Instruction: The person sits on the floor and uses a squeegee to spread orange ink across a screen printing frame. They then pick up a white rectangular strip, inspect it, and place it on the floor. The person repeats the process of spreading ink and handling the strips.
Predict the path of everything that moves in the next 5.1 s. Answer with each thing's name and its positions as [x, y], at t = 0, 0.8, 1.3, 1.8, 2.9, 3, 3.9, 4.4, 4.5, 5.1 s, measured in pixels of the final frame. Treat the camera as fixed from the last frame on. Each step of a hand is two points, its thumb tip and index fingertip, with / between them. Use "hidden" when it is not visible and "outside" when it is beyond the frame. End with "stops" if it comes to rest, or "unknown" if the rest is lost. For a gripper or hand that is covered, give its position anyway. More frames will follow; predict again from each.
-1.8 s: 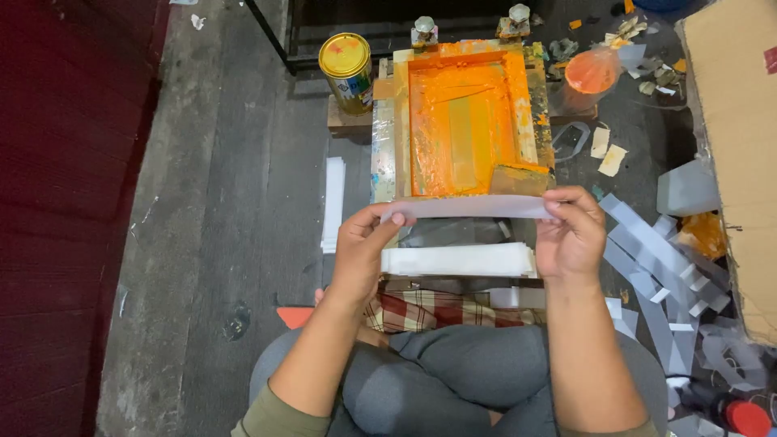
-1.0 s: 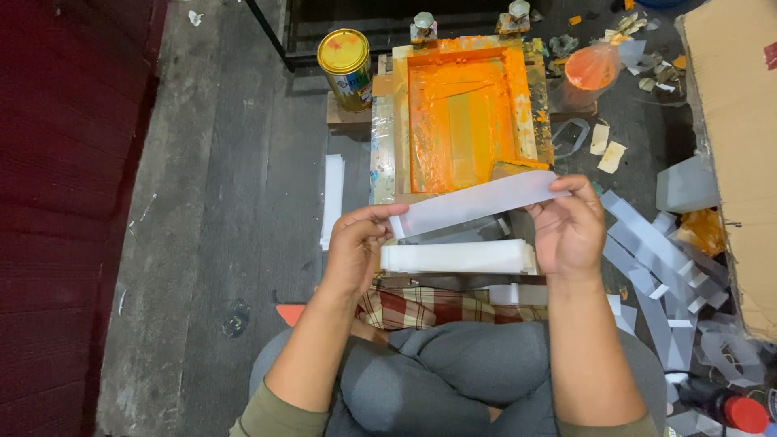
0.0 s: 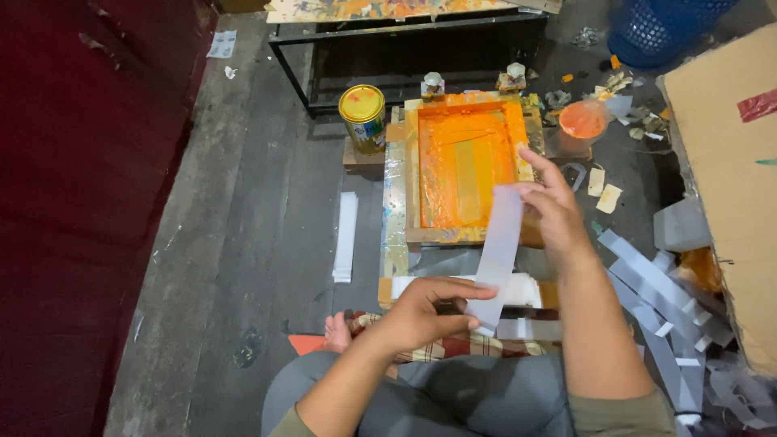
translucent white strip: [498, 257] [472, 311] [470, 237] [456, 219] [466, 232] hidden hidden hidden hidden hidden
wooden screen printing frame: [469, 169] [469, 165] [476, 134] [478, 130] [473, 155] [474, 160] [456, 165] [449, 167] stops
wooden squeegee: [529, 226] [506, 223] [542, 155] [552, 143] [525, 203] [523, 211] [459, 175] [432, 178] [430, 190] [432, 169]
left hand: [481, 328]/[492, 294] [439, 345]/[464, 312] [469, 264]/[474, 234] [470, 266]/[459, 247] [486, 285]/[474, 246] [487, 294]/[478, 259] [434, 262]/[418, 230] stops
right hand: [523, 190]/[524, 152] [505, 239]/[492, 199] [514, 183]/[526, 150] [518, 181]/[528, 145] [508, 229]/[503, 185] [503, 240]/[497, 193] [485, 184]/[473, 183] [459, 200]/[449, 171] [459, 213]/[449, 183] [467, 177]/[458, 175]

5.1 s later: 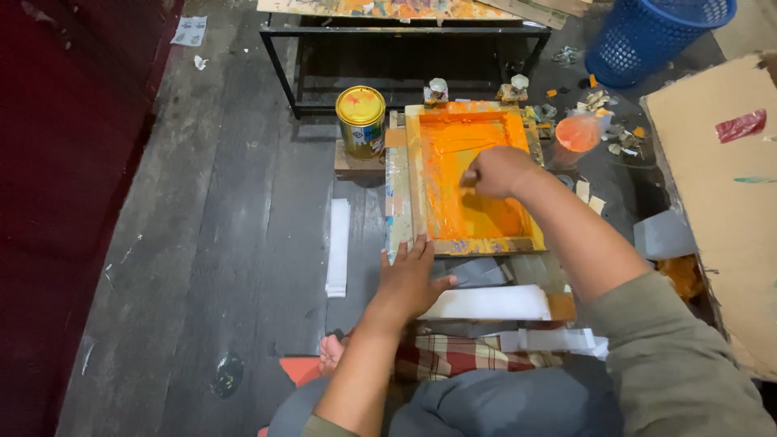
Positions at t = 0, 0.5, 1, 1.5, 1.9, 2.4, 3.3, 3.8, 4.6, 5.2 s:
wooden squeegee: [471, 178] [464, 190] [465, 210] [459, 178] [471, 231] [467, 165] [467, 202] [457, 199] [458, 185] [546, 242]
left hand: [454, 278]/[430, 244] [454, 287]/[431, 248] [455, 297]/[431, 257] [451, 277]/[428, 238] [453, 296]/[430, 259] [445, 271]/[425, 234] [458, 301]/[442, 256] [448, 285]/[427, 241] [442, 284]/[425, 241] [455, 291]/[440, 250]
right hand: [483, 187]/[470, 184] [466, 206]/[462, 181] [478, 214]/[471, 214] [463, 201]/[463, 176] [483, 241]/[477, 237] [479, 175]/[475, 168] [479, 210]/[474, 213] [460, 216]/[452, 192] [466, 196]/[453, 174] [550, 256]/[538, 224]

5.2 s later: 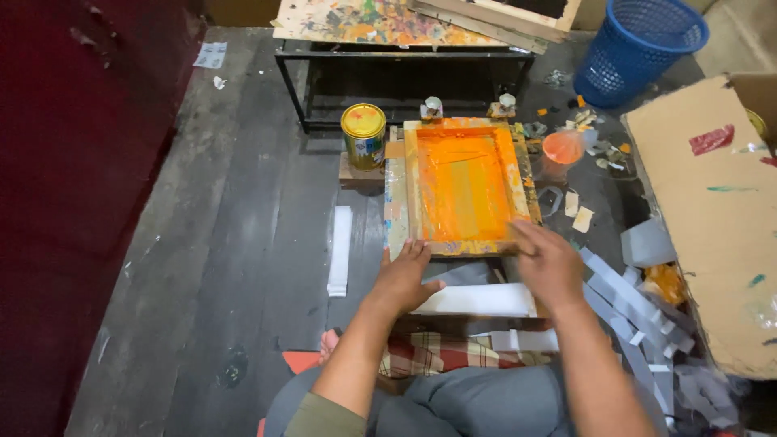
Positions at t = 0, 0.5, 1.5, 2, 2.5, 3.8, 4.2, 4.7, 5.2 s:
translucent white strip: hidden hidden hidden [480, 239] [479, 255] [508, 287] [473, 276] [435, 265] [417, 281]
wooden screen printing frame: [463, 185] [480, 186] [494, 183] [503, 168] [500, 177] [493, 186] stops
wooden squeegee: [520, 238] [524, 228] [540, 224] [560, 193] [555, 206] [546, 230] stops
left hand: [440, 283]/[429, 248] [434, 261]/[420, 239] [428, 271]/[416, 287] [485, 264]/[482, 236] [454, 278]/[454, 269] [455, 296]/[448, 276] [426, 277]/[416, 258] [387, 263]/[375, 251] [451, 274]/[444, 254]
right hand: [527, 254]/[516, 224] [514, 244]/[505, 220] [511, 250]/[519, 214] [518, 223]/[543, 192] [516, 236]/[539, 200] [468, 285]/[458, 272] [491, 270]/[479, 260] [502, 263]/[490, 251] [481, 279]/[470, 265]

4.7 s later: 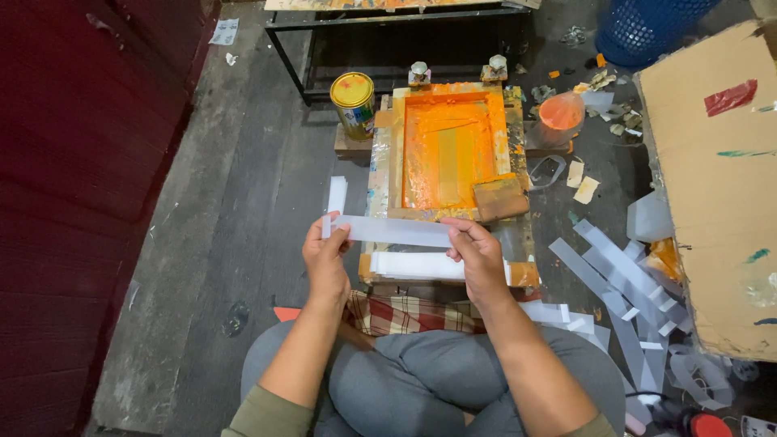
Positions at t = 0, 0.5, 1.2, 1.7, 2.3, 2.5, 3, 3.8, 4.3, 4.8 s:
translucent white strip: [391, 231] [369, 245] [400, 238] [425, 222] [423, 219] [425, 218] [431, 222] [444, 231] [467, 269] [425, 244]
left hand: [346, 227]/[337, 216] [395, 238]/[400, 220] [389, 236]/[388, 229] [364, 223]/[362, 218] [356, 226]/[359, 216] [356, 224]/[362, 216] [377, 229]/[368, 225] [385, 239]/[369, 237] [410, 265]/[392, 255] [367, 237]/[349, 238]
right hand: [452, 229]/[445, 218] [433, 245]/[426, 231] [458, 231]/[455, 217] [485, 219]/[483, 209] [484, 217]/[484, 206] [486, 219]/[484, 208] [474, 221]/[482, 213] [435, 248]/[435, 234] [419, 260]/[408, 248] [436, 250]/[427, 260]

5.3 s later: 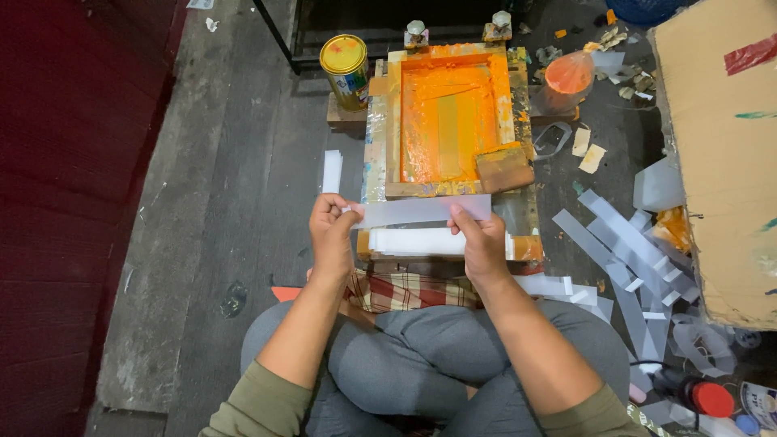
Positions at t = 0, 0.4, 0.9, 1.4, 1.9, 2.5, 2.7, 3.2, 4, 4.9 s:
translucent white strip: [419, 210] [409, 204] [387, 217] [376, 219] [412, 206] [436, 193] [433, 194] [392, 164] [339, 174] [325, 171]
left hand: [359, 215]/[343, 208] [350, 204]/[332, 185] [388, 218]/[399, 190] [398, 217]/[400, 197] [386, 214]/[389, 195] [366, 199]/[364, 192] [357, 207]/[354, 197] [298, 203]/[300, 194] [314, 224]/[314, 221] [319, 203]/[286, 185]
right hand: [453, 205]/[451, 217] [455, 205]/[453, 203] [440, 216]/[430, 205] [426, 225]/[421, 216] [467, 206]/[464, 200] [479, 196]/[480, 192] [471, 201]/[475, 195] [411, 162]/[421, 151] [324, 146]/[320, 142] [328, 205]/[311, 175]

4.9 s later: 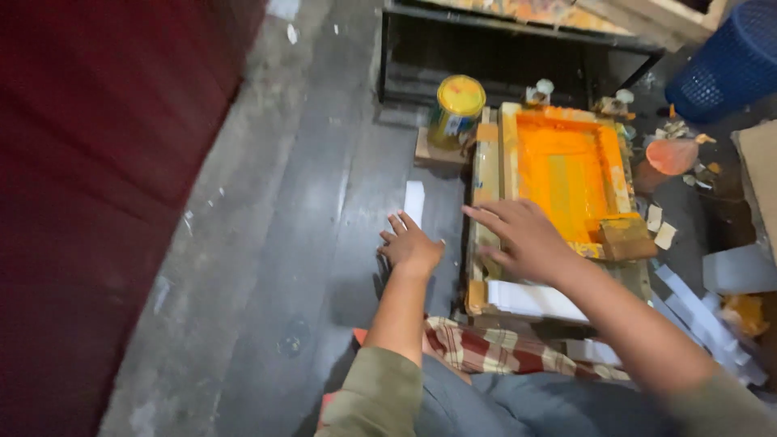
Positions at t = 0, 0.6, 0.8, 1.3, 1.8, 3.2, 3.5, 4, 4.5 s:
translucent white strip: [414, 204] [414, 227] stops
translucent white strip: hidden hidden hidden hidden [564, 305] [593, 292] [606, 283] [607, 280] [654, 330]
left hand: [443, 242]/[400, 215] [623, 324]/[618, 249] [599, 337]/[602, 268] [551, 315]/[548, 290] [540, 311]/[542, 289] [541, 288]/[526, 258] [539, 285]/[523, 255] [546, 280]/[528, 259] [576, 313]/[566, 283]
right hand: [481, 248]/[468, 213] [609, 323]/[622, 266] [595, 335]/[593, 282] [588, 346]/[577, 300] [601, 328]/[579, 299] [627, 306]/[637, 276] [658, 292]/[683, 254] [643, 291]/[640, 262] [598, 319]/[573, 295]

